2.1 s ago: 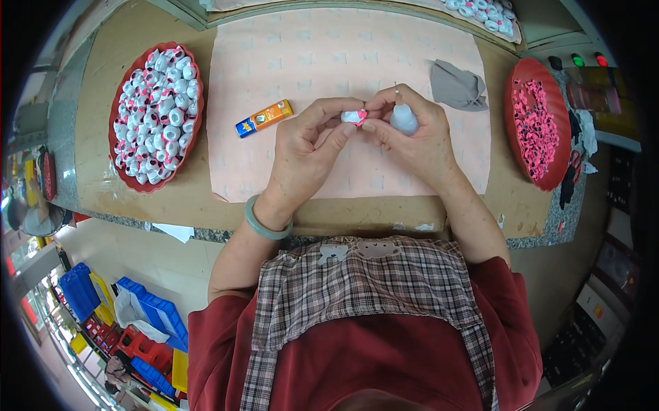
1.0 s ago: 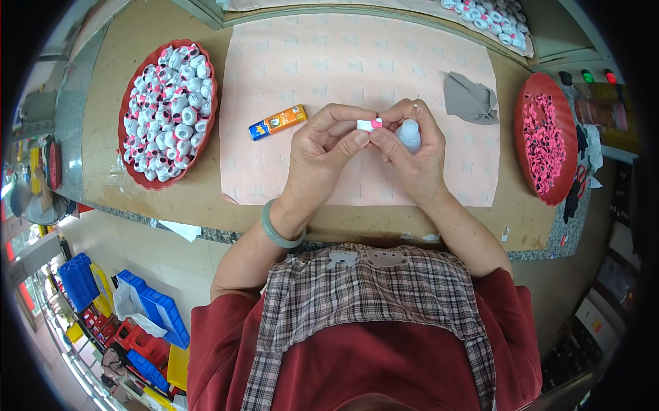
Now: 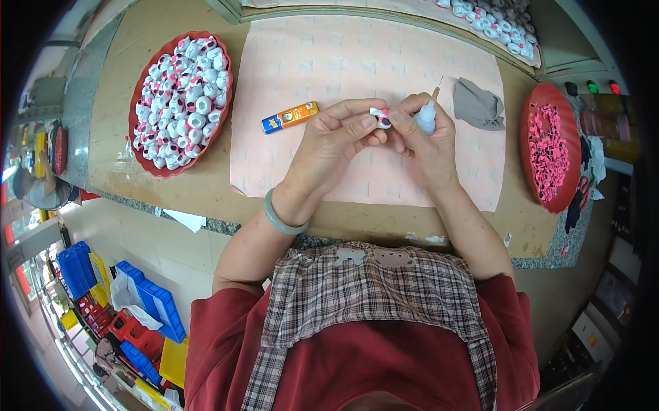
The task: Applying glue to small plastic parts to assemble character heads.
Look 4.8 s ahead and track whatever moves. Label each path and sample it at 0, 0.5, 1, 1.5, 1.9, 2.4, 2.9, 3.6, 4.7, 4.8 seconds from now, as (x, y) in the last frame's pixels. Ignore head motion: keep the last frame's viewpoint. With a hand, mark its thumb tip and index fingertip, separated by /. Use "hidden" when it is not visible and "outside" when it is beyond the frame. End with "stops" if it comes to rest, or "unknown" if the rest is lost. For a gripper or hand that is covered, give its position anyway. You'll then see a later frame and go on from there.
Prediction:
needle-tip glue bottle: (426, 117) (427, 116) (477, 104) (454, 128) (427, 132) (469, 132) (504, 132) (455, 134) (479, 154) (472, 190)
grey cloth: (478, 105) (478, 105) (461, 99) (413, 115) (393, 137) (432, 103) (471, 115) (435, 132) (442, 137) (419, 168)
white plastic cat head: (381, 117) (381, 118) (375, 117) (382, 121) (382, 128) (392, 133) (400, 135) (393, 182) (379, 197) (377, 195)
left hand: (367, 118)/(381, 103) (368, 117)/(381, 103) (366, 121)/(376, 99) (377, 127)/(385, 104) (385, 139)/(390, 111) (386, 141)/(398, 115) (382, 135)/(407, 117) (376, 181)/(406, 154) (371, 200)/(392, 171) (370, 202)/(388, 174)
right hand: (394, 114)/(398, 118) (396, 111)/(397, 114) (467, 98)/(469, 83) (418, 125)/(422, 112) (394, 133)/(401, 127) (432, 113)/(443, 110) (492, 115)/(492, 104) (445, 128)/(451, 120) (452, 145)/(459, 131) (436, 172)/(442, 156)

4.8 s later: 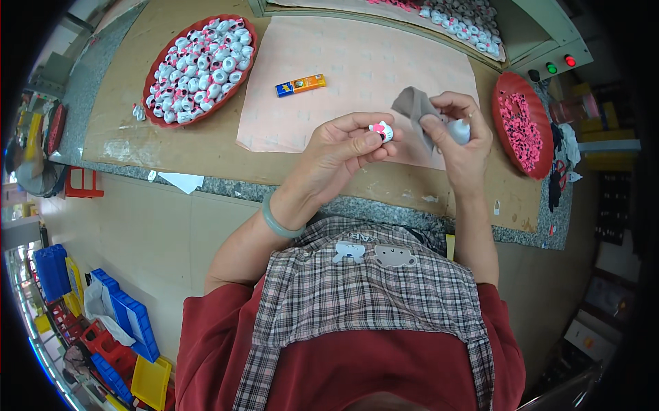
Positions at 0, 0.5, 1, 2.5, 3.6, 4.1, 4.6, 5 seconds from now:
needle-tip glue bottle: (458, 130) (418, 139) (405, 135) (435, 146) (430, 169) (453, 134) (443, 116) (440, 117)
grey cloth: (414, 111) (383, 109) (377, 107) (453, 97) stops
white plastic cat head: (381, 132) (378, 126) (375, 122) (390, 127) (396, 137) (395, 125) (295, 81) (248, 44)
left hand: (377, 132)/(389, 117) (382, 130)/(386, 119) (381, 125)/(385, 120) (385, 127)/(395, 119) (393, 136)/(402, 131) (390, 122)/(403, 115) (302, 81)/(312, 82) (211, 43)/(221, 51)
right hand: (427, 118)/(431, 105) (396, 121)/(399, 109) (391, 117)/(392, 106) (405, 137)/(406, 124) (403, 150)/(409, 141) (419, 131)/(429, 123) (417, 116)/(424, 111) (415, 115)/(422, 111)

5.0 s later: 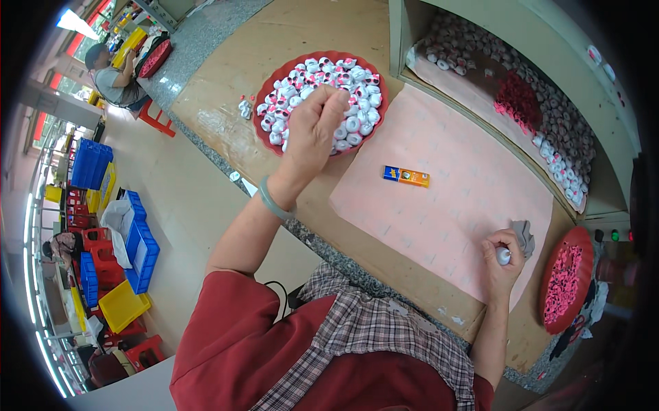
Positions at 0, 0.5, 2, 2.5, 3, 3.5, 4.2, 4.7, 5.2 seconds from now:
needle-tip glue bottle: (502, 255) (501, 257) (490, 261) (488, 262) (488, 260) (485, 263) (503, 254) (511, 238) (521, 244)
white plastic cat head: (375, 113) (343, 54) hidden hidden hidden hidden hidden hidden hidden
white plastic cat head: hidden hidden hidden hidden hidden hidden hidden (473, 207) (484, 215)
left hand: (342, 99)/(348, 109) (346, 58)/(350, 51) (475, 77)/(479, 59) (465, 72)/(467, 62) (471, 75)/(468, 62) (473, 69)/(471, 61) (468, 224)/(472, 214) (465, 214)/(481, 204) (481, 227)/(495, 208)
right hand: (484, 242)/(491, 243) (484, 243)/(492, 243) (476, 250)/(484, 247) (474, 251)/(482, 247) (474, 249)/(482, 245) (472, 251)/(480, 248) (486, 242)/(494, 237) (498, 236)/(507, 217) (515, 244)/(523, 225)

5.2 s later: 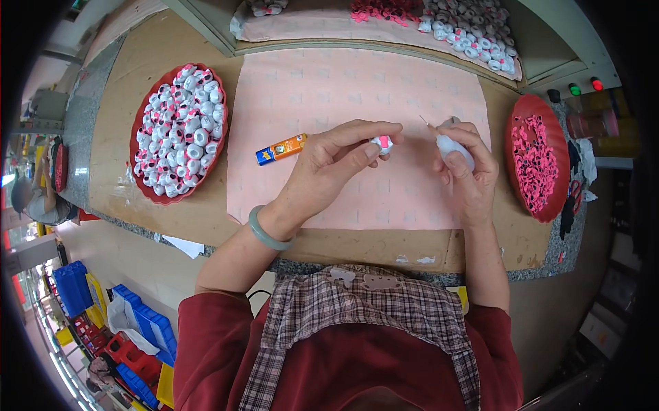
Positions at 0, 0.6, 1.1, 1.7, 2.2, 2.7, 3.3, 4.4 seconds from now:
needle-tip glue bottle: (454, 152) (463, 139) (459, 167) (453, 171) (450, 170) (447, 169) stops
left hand: (385, 161)/(393, 130) (377, 165)/(385, 131) (373, 154)/(381, 131) (374, 158)/(378, 134) (374, 156)/(378, 133) (372, 155)/(376, 132) (374, 154)/(385, 131) unknown
right hand: (446, 156)/(446, 128) (464, 142)/(471, 110) (455, 172)/(477, 132) (443, 179)/(470, 143) (440, 178)/(468, 142) unknown

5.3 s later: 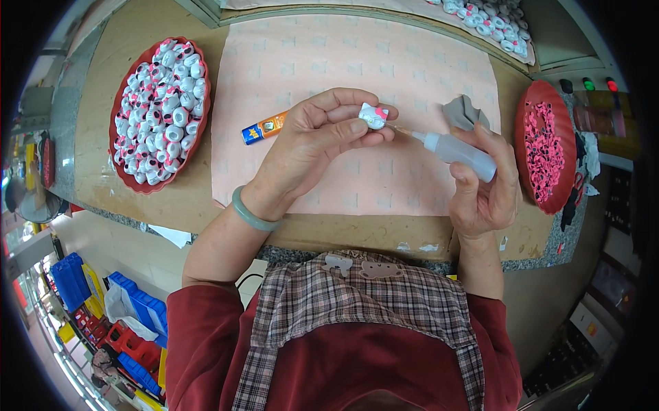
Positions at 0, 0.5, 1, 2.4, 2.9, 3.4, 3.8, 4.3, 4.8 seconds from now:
needle-tip glue bottle: (460, 155) (457, 153) (480, 129) outside (417, 2) (419, 4) (445, 27) (448, 106) (433, 122)
white plastic cat head: (373, 116) (377, 122) (370, 109) (358, 101) (357, 100) (357, 99) (354, 100) (365, 105) (372, 115)
tiny pink sunglasses: hidden hidden hidden hidden hidden hidden (410, 30) (394, 109) (379, 121)
left hand: (365, 119)/(379, 100) (370, 125)/(382, 102) (362, 111)/(374, 89) (351, 105)/(362, 83) (350, 103)/(362, 83) (350, 104)/(362, 83) (347, 104)/(359, 81) (364, 118)/(370, 87) (370, 130)/(377, 102)
right hand: (446, 163)/(483, 127) (450, 161)/(474, 122) (476, 136)/(487, 107) (413, 2)/outside (411, 12)/outside (414, 10)/outside (419, 30)/(417, 29) (408, 109)/(408, 100) (395, 121)/(403, 110)

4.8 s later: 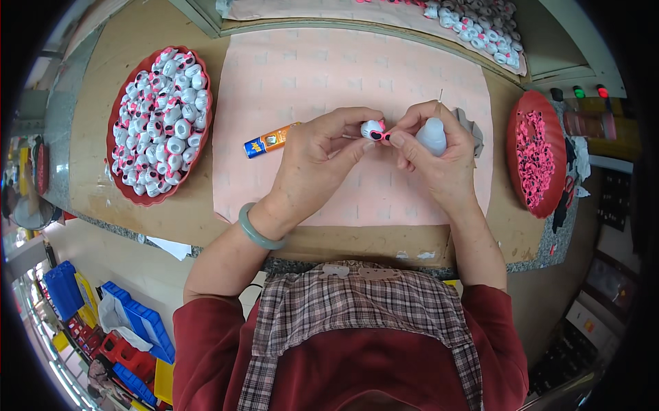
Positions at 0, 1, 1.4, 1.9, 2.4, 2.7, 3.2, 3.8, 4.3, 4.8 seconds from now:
needle-tip glue bottle: (431, 136) (421, 144) (416, 142) (436, 113) (398, 158) (383, 164) (382, 184) (404, 175) (438, 183) (444, 179)
white plastic cat head: (373, 129) (372, 133) (376, 128) (385, 107) (340, 156) (321, 164) (322, 174) (354, 167) (390, 170) (398, 164)
left hand: (371, 144)/(378, 117) (373, 143)/(379, 121) (374, 137)/(379, 126) (375, 122)/(375, 115) (334, 176)/(333, 158) (323, 184)/(322, 162) (326, 185)/(323, 168) (365, 179)/(365, 164) (393, 184)/(393, 170) (399, 176)/(401, 165)
right hand: (395, 135)/(403, 125) (385, 138)/(398, 125) (385, 135)/(393, 125) (403, 104)/(407, 97) (354, 151)/(360, 140) (340, 161)/(349, 155) (340, 168)/(345, 168) (368, 161)/(372, 162) (406, 165)/(412, 173) (412, 160)/(415, 168)

